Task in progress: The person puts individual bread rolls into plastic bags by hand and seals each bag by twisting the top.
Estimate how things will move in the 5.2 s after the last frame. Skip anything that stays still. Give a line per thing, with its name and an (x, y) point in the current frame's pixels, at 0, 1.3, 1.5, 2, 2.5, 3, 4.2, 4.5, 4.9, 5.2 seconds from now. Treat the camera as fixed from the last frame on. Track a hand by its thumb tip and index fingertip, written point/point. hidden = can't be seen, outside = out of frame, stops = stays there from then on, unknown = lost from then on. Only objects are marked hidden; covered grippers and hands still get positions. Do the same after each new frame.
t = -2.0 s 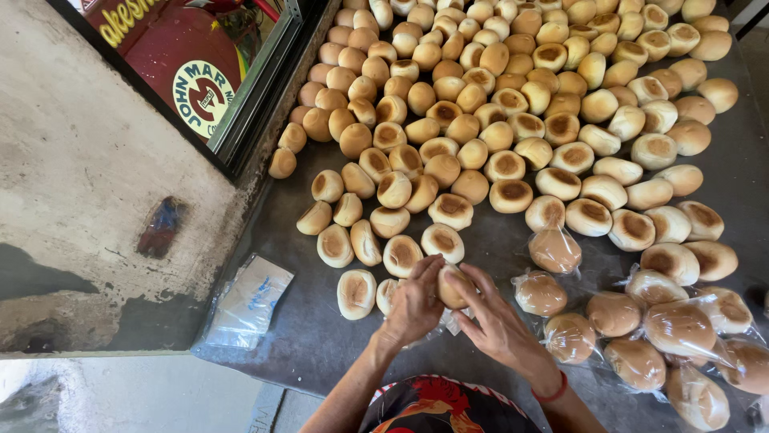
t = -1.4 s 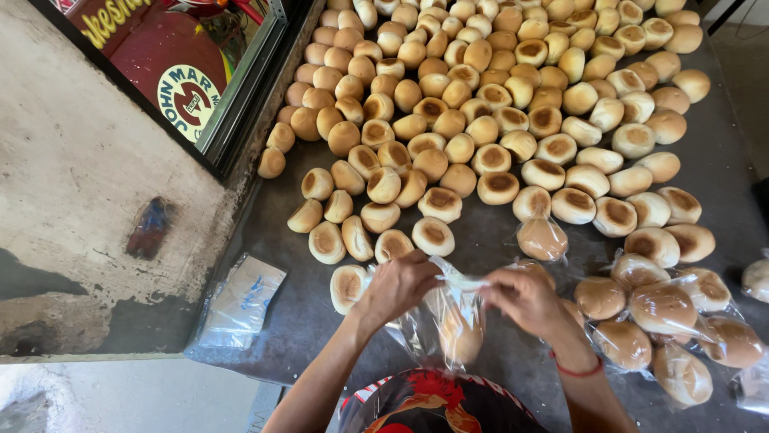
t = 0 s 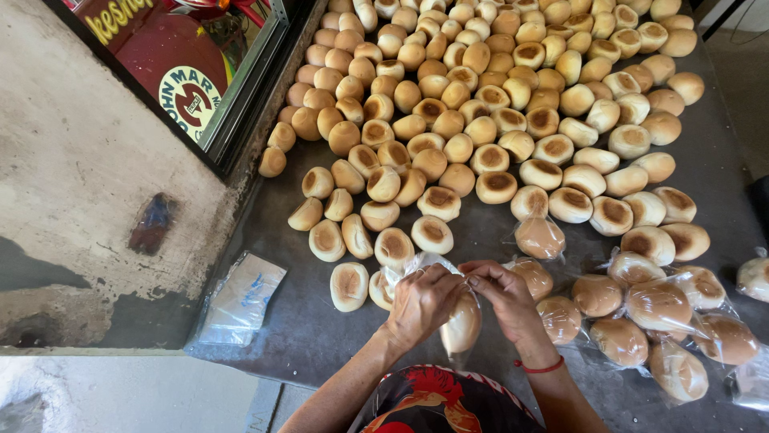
golden bread roll: (460, 322) (587, 246) stops
golden bread roll: (431, 235) (431, 235) (431, 235) (431, 235) (431, 235) (444, 213) (447, 268) (440, 269) (440, 287) (458, 254)
clear plastic bag: (460, 320) (587, 246) stops
clear plastic bag: hidden (471, 300) (476, 302) (450, 295) (418, 284) (370, 254) (439, 266) (436, 266) (441, 287) (458, 259)
bunch of clear plastic bags: (415, 269) (458, 324) (435, 317) (434, 325) (405, 303) (367, 253) hidden hidden hidden hidden
left hand: (462, 287)/(462, 277) (485, 278)/(481, 244) (458, 269)/(457, 261) (454, 284)/(456, 286) (394, 263)/(392, 248) (366, 267)/(361, 246) (415, 273)/(426, 238) (417, 277)/(427, 241) (424, 288)/(435, 277) (444, 271)/(443, 265)
right hand: (472, 281)/(465, 276) (488, 299)/(480, 283) (501, 286)/(494, 275) (476, 277)/(483, 273) (435, 254)/(434, 239) (434, 232)/(447, 210) (431, 291)/(441, 256) (438, 300)/(437, 267) (465, 303)/(466, 298) (499, 284)/(493, 280)

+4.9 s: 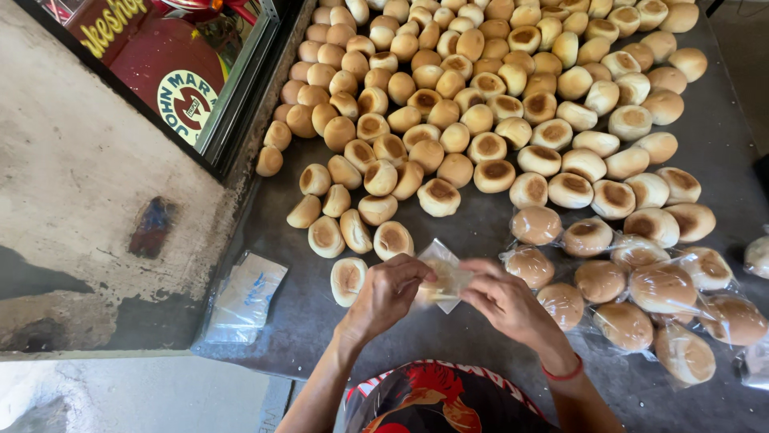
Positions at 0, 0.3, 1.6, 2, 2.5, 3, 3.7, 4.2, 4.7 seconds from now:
golden bread roll: (437, 284) (452, 250) (456, 298) (463, 300) (574, 243) (690, 244) stops
clear plastic bag: (440, 284) (454, 255) (456, 296) (463, 304) (574, 244) (690, 244) stops
clear plastic bag: hidden hidden hidden hidden hidden (460, 289) (473, 292) (467, 296) (352, 267)
bunch of clear plastic bags: hidden hidden (407, 255) (446, 323) (432, 283) hidden hidden hidden hidden
left hand: (423, 286)/(434, 274) (441, 268)/(440, 262) (460, 288)/(462, 274) (465, 282)/(462, 280) (438, 265)/(420, 230) (455, 275)/(445, 254) (443, 282)/(443, 270) (448, 287)/(443, 276) (337, 269)/(334, 258)
right hand: (466, 300)/(468, 294) (498, 279)/(491, 275) (471, 280)/(469, 277) (470, 285)/(471, 274) (580, 262)/(583, 261) (482, 294)/(472, 285) (500, 278)/(491, 278) (482, 279)/(497, 266) (379, 318)/(374, 294)

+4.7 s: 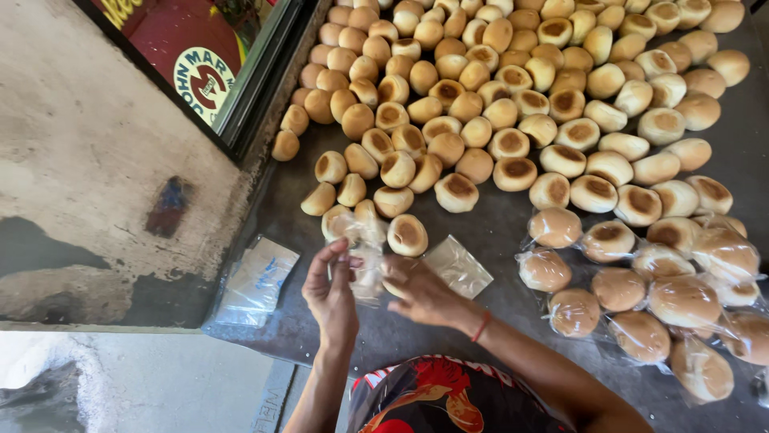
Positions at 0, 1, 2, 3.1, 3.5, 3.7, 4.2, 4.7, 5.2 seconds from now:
golden bread roll: (398, 278) (446, 252) (449, 274) (469, 333) (449, 313) (483, 337) (464, 271) (454, 301) (461, 307)
clear plastic bag: (365, 255) (442, 292) (448, 268) (467, 324) (449, 309) (477, 334) (463, 271) (454, 300) (463, 306)
bunch of clear plastic bags: hidden hidden hidden hidden hidden hidden (434, 337) (424, 308) (414, 281)
left hand: (349, 256)/(347, 245) (445, 291)/(440, 264) (430, 286)/(434, 240) (457, 276)/(454, 268) (445, 281)/(448, 276) (470, 334)/(477, 327) (459, 281)/(470, 287) (449, 282)/(457, 287) (464, 301)/(468, 291)
right hand: (388, 307)/(384, 283) (449, 268)/(474, 229) (451, 303)/(445, 265) (498, 286)/(494, 285) (462, 295)/(461, 289) (464, 282)/(464, 276) (467, 320)/(478, 283) (467, 323)/(472, 319) (476, 329)/(475, 329)

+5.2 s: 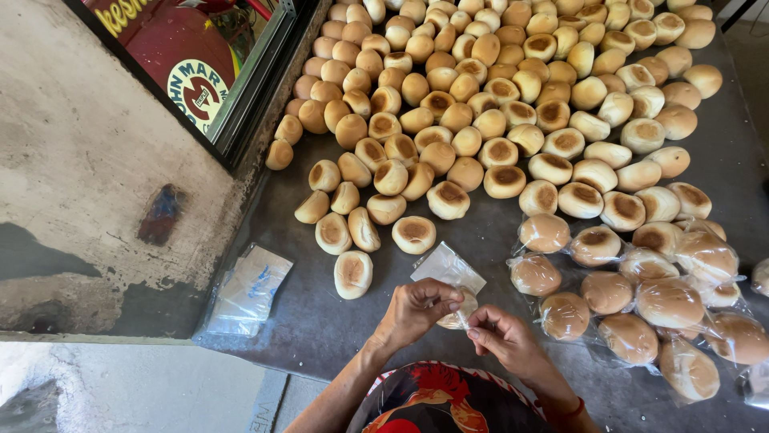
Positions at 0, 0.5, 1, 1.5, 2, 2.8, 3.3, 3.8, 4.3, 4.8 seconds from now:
golden bread roll: (455, 309) (455, 288) (476, 257) (461, 339) (449, 326) (458, 300) (441, 296) (459, 312) (460, 317) (466, 291)
clear plastic bag: (458, 309) (455, 288) (475, 261) (464, 336) (449, 324) (458, 297) (441, 296) (459, 310) (459, 319) (466, 290)
bunch of clear plastic bags: (410, 285) (400, 258) (385, 283) (390, 274) (395, 266) hidden hidden hidden (401, 247) (413, 264)
left hand: (459, 304)/(463, 294) (460, 279)/(462, 264) (453, 268)/(443, 266) (458, 314)/(460, 315) (455, 301)/(459, 289) (453, 285)/(452, 278) (435, 266)/(429, 263) (453, 283)/(456, 279) (464, 295)/(471, 283) (463, 270)/(463, 271)
right hand: (471, 332)/(470, 333) (487, 286)/(483, 292) (484, 294)/(483, 290) (467, 307)/(463, 298) (467, 291)/(461, 289) (458, 294)/(460, 278) (463, 316)/(466, 321) (463, 291)/(467, 284) (478, 287)/(474, 288) (473, 276)/(473, 267)

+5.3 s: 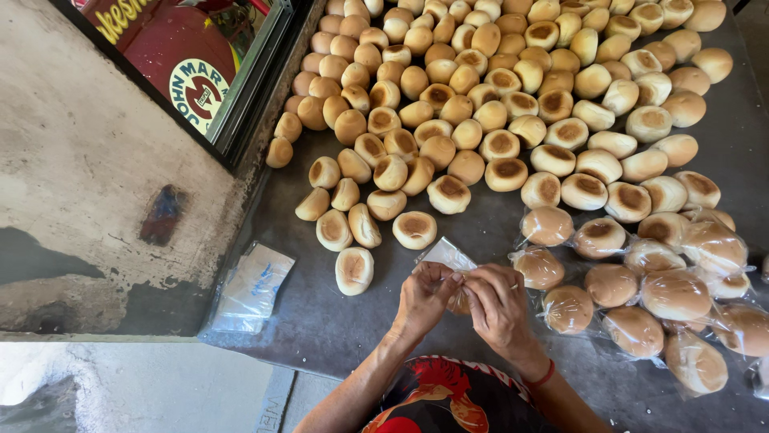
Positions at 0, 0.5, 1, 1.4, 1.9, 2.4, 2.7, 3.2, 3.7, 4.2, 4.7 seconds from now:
golden bread roll: (459, 298) (495, 273) (576, 267) stops
golden bread roll: (415, 230) (415, 230) (415, 230) (415, 230) (415, 230) (415, 230) (415, 230) (428, 225) (414, 260) (413, 279) (417, 276)
clear plastic bag: (459, 296) (496, 273) (576, 267) stops
clear plastic bag: hidden hidden (461, 293) (459, 305) (458, 299) (401, 298) (321, 283) (357, 288) (397, 303) (415, 282) (414, 267)
bunch of clear plastic bags: (424, 280) (434, 295) (437, 312) (440, 326) (427, 330) (383, 332) (375, 325) (364, 315) (393, 327) (385, 337) hidden
left hand: (459, 277)/(455, 279) (463, 288)/(450, 261) (474, 277)/(477, 252) (460, 277)/(450, 276) (444, 277)/(442, 282) (385, 285)/(386, 286) (298, 278)/(279, 269) (346, 270)/(345, 247) (402, 282)/(399, 243) (402, 289)/(405, 251) (395, 290)/(414, 249)
right hand: (465, 287)/(468, 278) (528, 266)/(533, 261) (477, 294)/(465, 274) (485, 283)/(478, 282) (485, 276)/(485, 274) (407, 262)/(407, 245) (383, 273)/(361, 241) (419, 237)/(431, 209) (414, 281)/(434, 234) (424, 306)/(413, 268) (417, 306)/(415, 262)

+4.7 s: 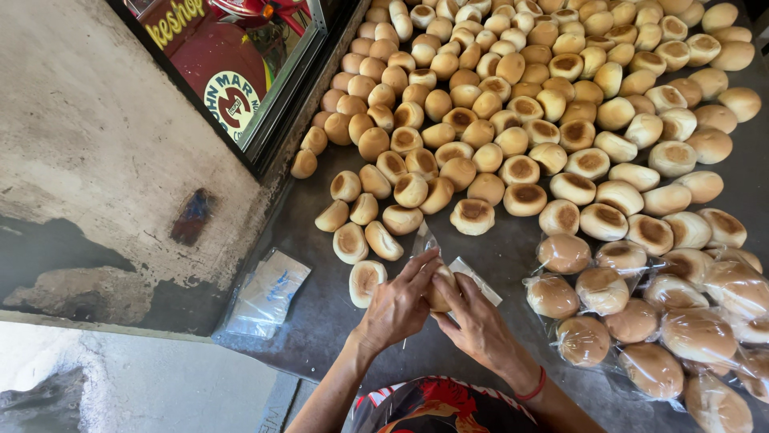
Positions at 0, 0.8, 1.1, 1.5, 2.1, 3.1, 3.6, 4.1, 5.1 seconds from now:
golden bread roll: (441, 289) (474, 339) (471, 326) (471, 280) (462, 321) (476, 296) (467, 287) stops
clear plastic bag: (435, 279) (470, 323) (472, 319) (471, 280) (463, 319) (476, 296) (467, 287) stops
clear plastic bag: hidden (411, 329) (431, 344) (426, 339) (412, 287) (441, 323) (464, 320) (455, 321) (511, 246)
left hand: (415, 300)/(436, 261) (447, 298)/(448, 293) (465, 297)/(466, 293) (454, 292)/(446, 295) (461, 305)/(460, 295) (455, 278)/(447, 264) (469, 283)/(462, 264) (463, 283)/(457, 278) (490, 238)/(478, 196)
right hand: (436, 318)/(437, 274) (479, 299)/(473, 299) (510, 292)/(505, 285) (476, 309)/(475, 305) (476, 294)/(471, 292) (502, 287)/(502, 281) (483, 300)/(473, 294) (493, 298)/(484, 290) (566, 200)/(554, 216)

